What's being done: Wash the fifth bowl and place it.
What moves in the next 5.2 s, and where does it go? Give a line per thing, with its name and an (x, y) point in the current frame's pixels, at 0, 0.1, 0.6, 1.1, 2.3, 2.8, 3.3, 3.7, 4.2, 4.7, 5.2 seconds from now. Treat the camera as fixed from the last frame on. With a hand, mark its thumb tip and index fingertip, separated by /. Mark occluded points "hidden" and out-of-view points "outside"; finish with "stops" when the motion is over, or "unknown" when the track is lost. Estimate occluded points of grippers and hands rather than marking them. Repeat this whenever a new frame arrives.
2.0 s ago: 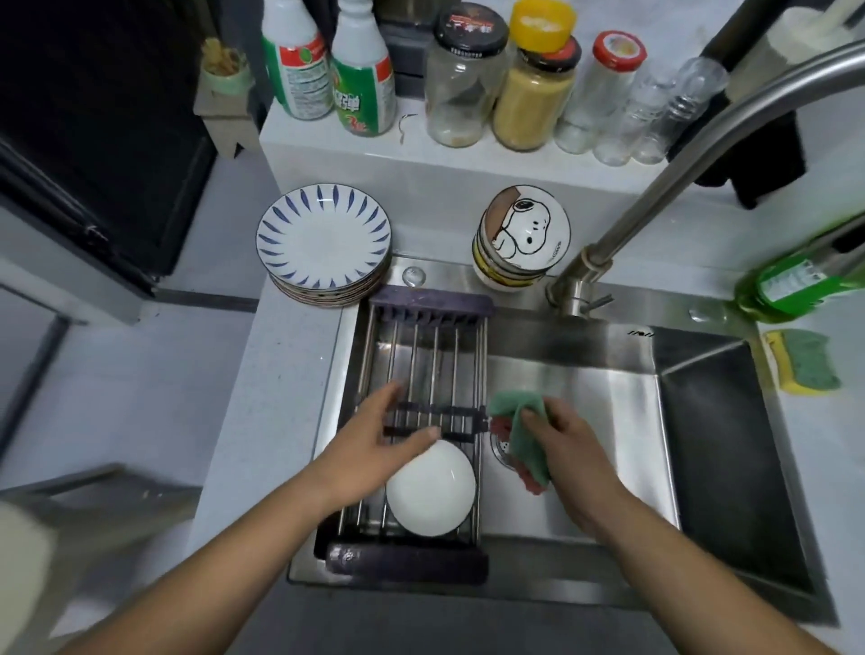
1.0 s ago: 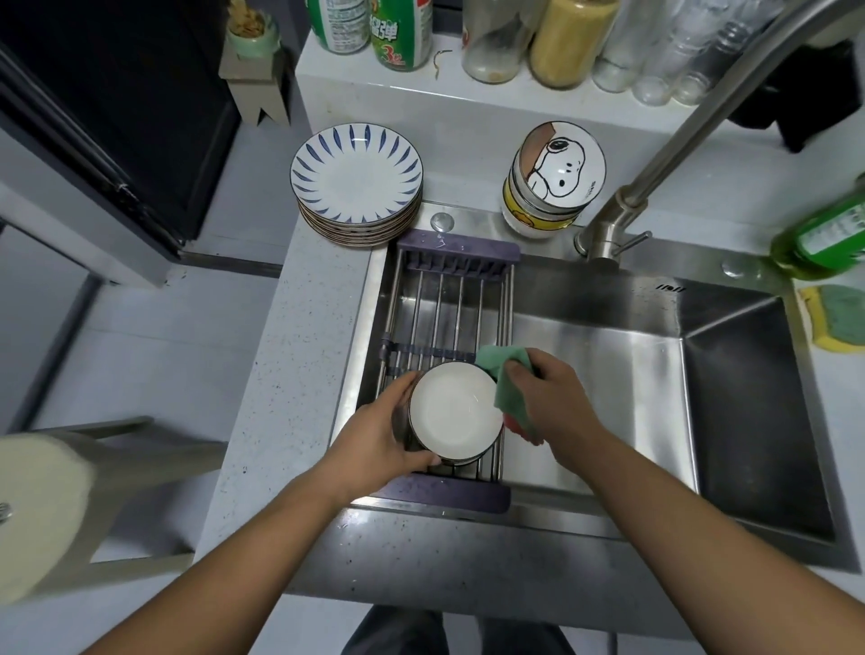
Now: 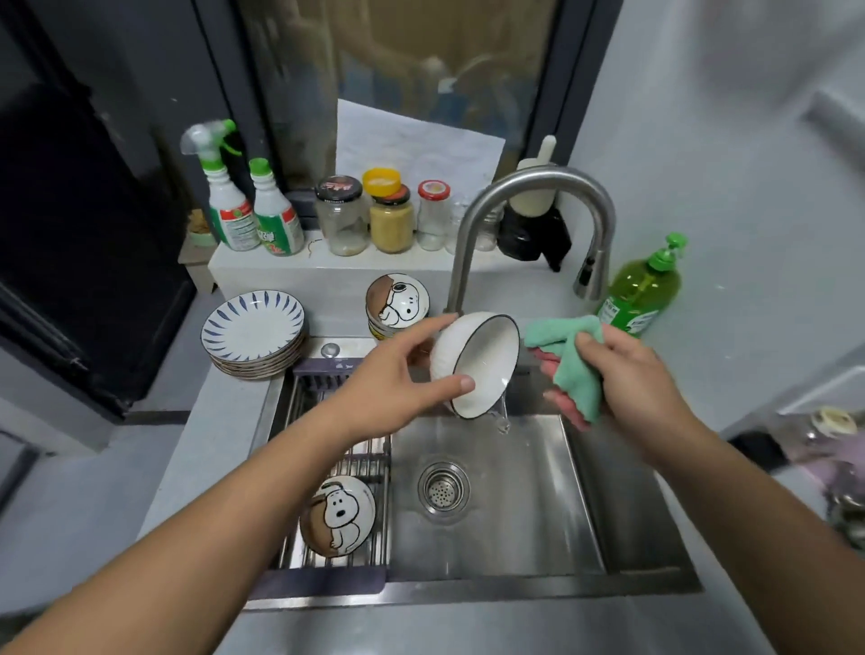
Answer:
white ribbed bowl with dark rim: (476, 363) (500, 351) (603, 323) (579, 323) (518, 349) (523, 369) (504, 362) (521, 359) (512, 383) (521, 395) (533, 377)
green and pink cloth: (569, 362) (599, 354) (651, 309) (574, 379) (576, 377) (559, 410) (533, 399) (557, 397) (565, 406) (570, 414) (580, 406)
left hand: (469, 386)/(460, 322) (493, 373)/(484, 309) (591, 323)/(593, 274) (545, 312)/(566, 313) (559, 326)/(522, 323) (491, 292)/(552, 352) (439, 294)/(539, 360) (539, 334)/(525, 340) (548, 359)/(511, 354) (543, 367)/(528, 372) (472, 319)/(547, 350)
right hand: (574, 336)/(555, 338) (600, 329)/(582, 329) (658, 323)/(633, 301) (566, 390)/(544, 353) (557, 380)/(534, 383) (536, 432)/(513, 417) (554, 422)/(527, 410) (544, 418)/(533, 425) (547, 407)/(540, 411) (550, 430)/(534, 425) (569, 390)/(543, 387)

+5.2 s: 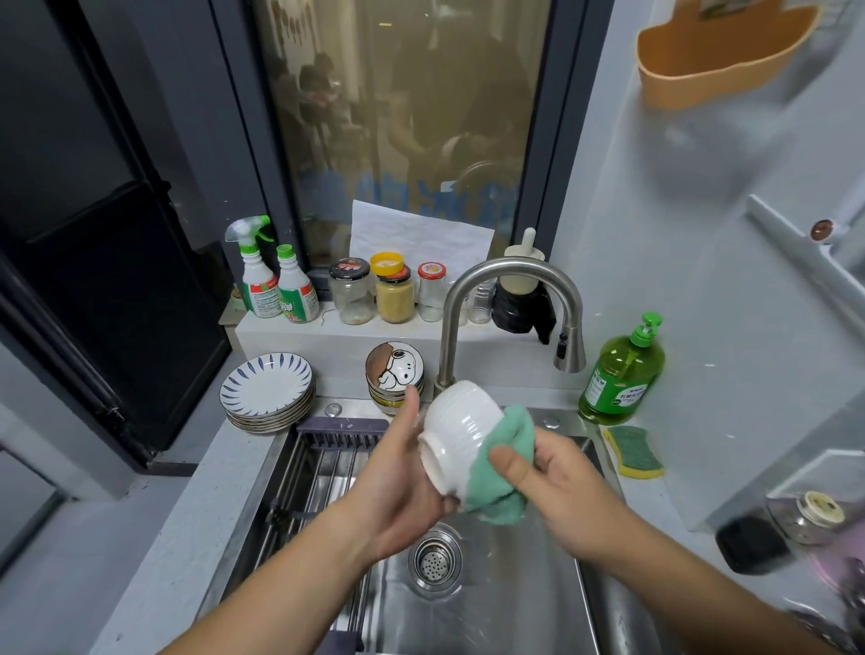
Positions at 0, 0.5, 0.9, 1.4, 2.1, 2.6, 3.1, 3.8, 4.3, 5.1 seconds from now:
white ribbed bowl with dark rim: (462, 438) (475, 421) (466, 421) (462, 398) (485, 451) (476, 417) (494, 463) (405, 413) (383, 367) (395, 361)
green and pink cloth: (501, 466) (541, 400) (483, 376) (507, 365) (495, 402) (517, 390) (501, 405) (448, 440) (411, 357) (419, 348)
left hand: (420, 386)/(493, 416) (463, 441)/(452, 394) (484, 447)/(463, 395) (478, 417)/(447, 372) (484, 453)/(476, 418) (485, 429)/(470, 428) (490, 444)/(488, 435) (410, 443)/(385, 394) (382, 371)/(366, 328) (394, 384)/(382, 333)
right hand: (486, 450)/(476, 449) (526, 400)/(519, 376) (493, 397)/(475, 356) (506, 376)/(492, 354) (478, 418)/(469, 390) (491, 399)/(499, 369) (500, 405)/(483, 412) (459, 405)/(430, 399) (406, 343)/(395, 337) (421, 342)/(414, 327)

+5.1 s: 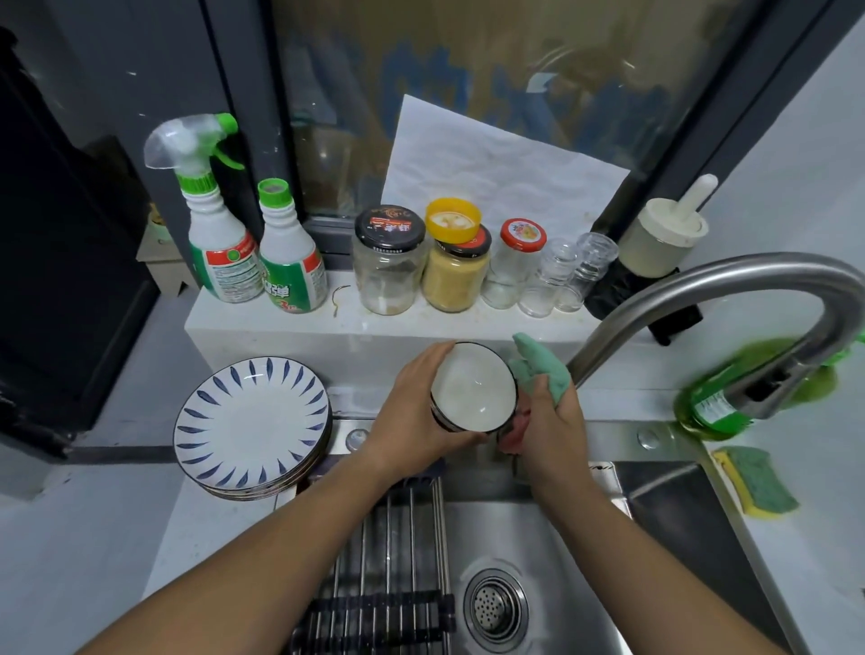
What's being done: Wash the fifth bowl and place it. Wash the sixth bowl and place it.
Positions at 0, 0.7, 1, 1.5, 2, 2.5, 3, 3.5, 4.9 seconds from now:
white and brown Snoopy bowl: outside outside outside outside outside outside (692, 642) outside outside
green and pink cloth: (534, 382) (550, 426) (551, 452) (462, 628) outside (548, 618) (767, 594) outside outside
left hand: (488, 437)/(453, 343) (495, 445)/(425, 341) (488, 450)/(406, 359) (375, 642)/(350, 621) outside (457, 627)/(465, 609) (745, 635)/(695, 560) outside/(864, 609) outside
right hand: (538, 373)/(522, 345) (560, 411)/(548, 392) (557, 426)/(542, 417) (459, 616)/(439, 604) outside/(405, 643) (559, 588)/(518, 580) (791, 557)/(730, 541) outside/(840, 623) unknown

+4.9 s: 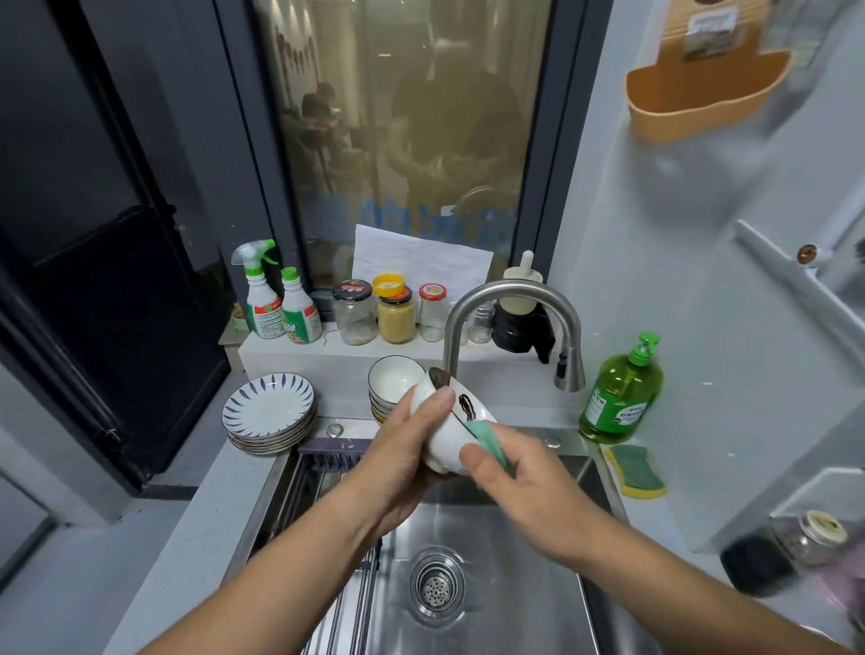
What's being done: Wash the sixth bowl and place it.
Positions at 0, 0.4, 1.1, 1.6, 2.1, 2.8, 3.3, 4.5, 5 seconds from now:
white and brown Snoopy bowl: (451, 423) (451, 435) (444, 426) (443, 435) (455, 457) (454, 471) (439, 483) (448, 432) (452, 413)
green and pink cloth: (488, 444) (494, 463) (476, 451) (469, 476) (475, 499) (487, 512) (494, 497) (470, 395) (472, 373)
left hand: (471, 396)/(467, 405) (434, 367)/(486, 428) (414, 364)/(483, 411) (406, 381)/(459, 434) (431, 397)/(483, 457) (416, 412)/(495, 482) (404, 419)/(471, 462) (476, 459)/(452, 413) (482, 436)/(451, 391)
right hand: (462, 441)/(463, 475) (493, 451)/(457, 452) (459, 433)/(454, 453) (463, 492)/(470, 494) (465, 512)/(477, 510) (485, 526)/(473, 521) (486, 506)/(471, 486) (459, 416)/(441, 386) (469, 392)/(450, 360)

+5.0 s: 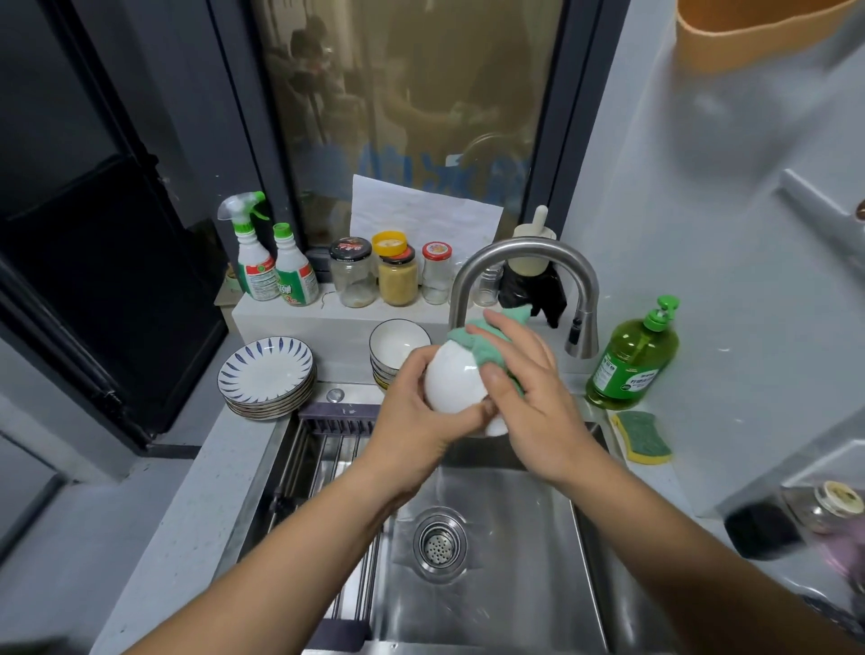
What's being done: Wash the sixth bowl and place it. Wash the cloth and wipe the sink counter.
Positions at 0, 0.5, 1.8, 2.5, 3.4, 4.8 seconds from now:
white and brown Snoopy bowl: (464, 384) (472, 369) (475, 421) (445, 396) (393, 322) (405, 339)
green and pink cloth: (488, 342) (521, 351) (483, 367) (483, 404) (420, 319) (388, 429)
left hand: (497, 410)/(462, 359) (490, 408)/(465, 379) (477, 408)/(478, 392) (463, 400)/(423, 354) (396, 353)/(381, 292) (306, 414)/(308, 414)
right hand: (484, 362)/(463, 326) (496, 367)/(499, 331) (505, 371)/(486, 358) (477, 366)/(458, 356) (423, 314)/(414, 293) (398, 403)/(383, 411)

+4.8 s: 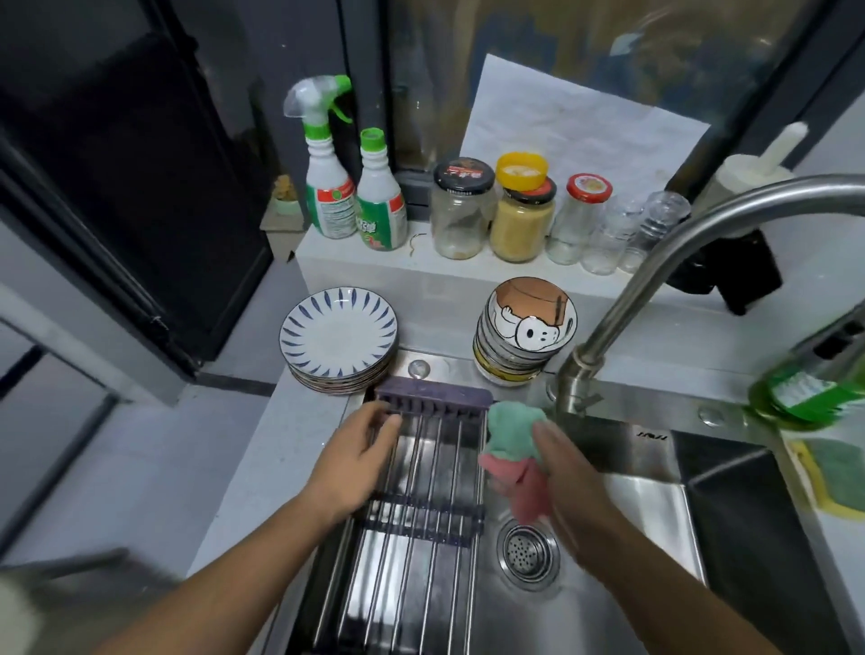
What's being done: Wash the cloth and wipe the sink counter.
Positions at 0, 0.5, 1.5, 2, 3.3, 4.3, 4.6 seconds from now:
green and pink cloth: (516, 452) (426, 363) (421, 348) (443, 368) (408, 391) (237, 558) outside
left hand: (399, 414)/(396, 408) (341, 410)/(346, 422) (337, 424)/(346, 417) (338, 425)/(346, 418) (280, 446)/(277, 439) (147, 551)/(191, 527) (147, 648)/(196, 596)
right hand: (535, 420)/(505, 423) (429, 370)/(424, 353) (405, 374)/(398, 342) (414, 385)/(436, 354) (420, 391)/(406, 375) (218, 582)/(248, 516) outside

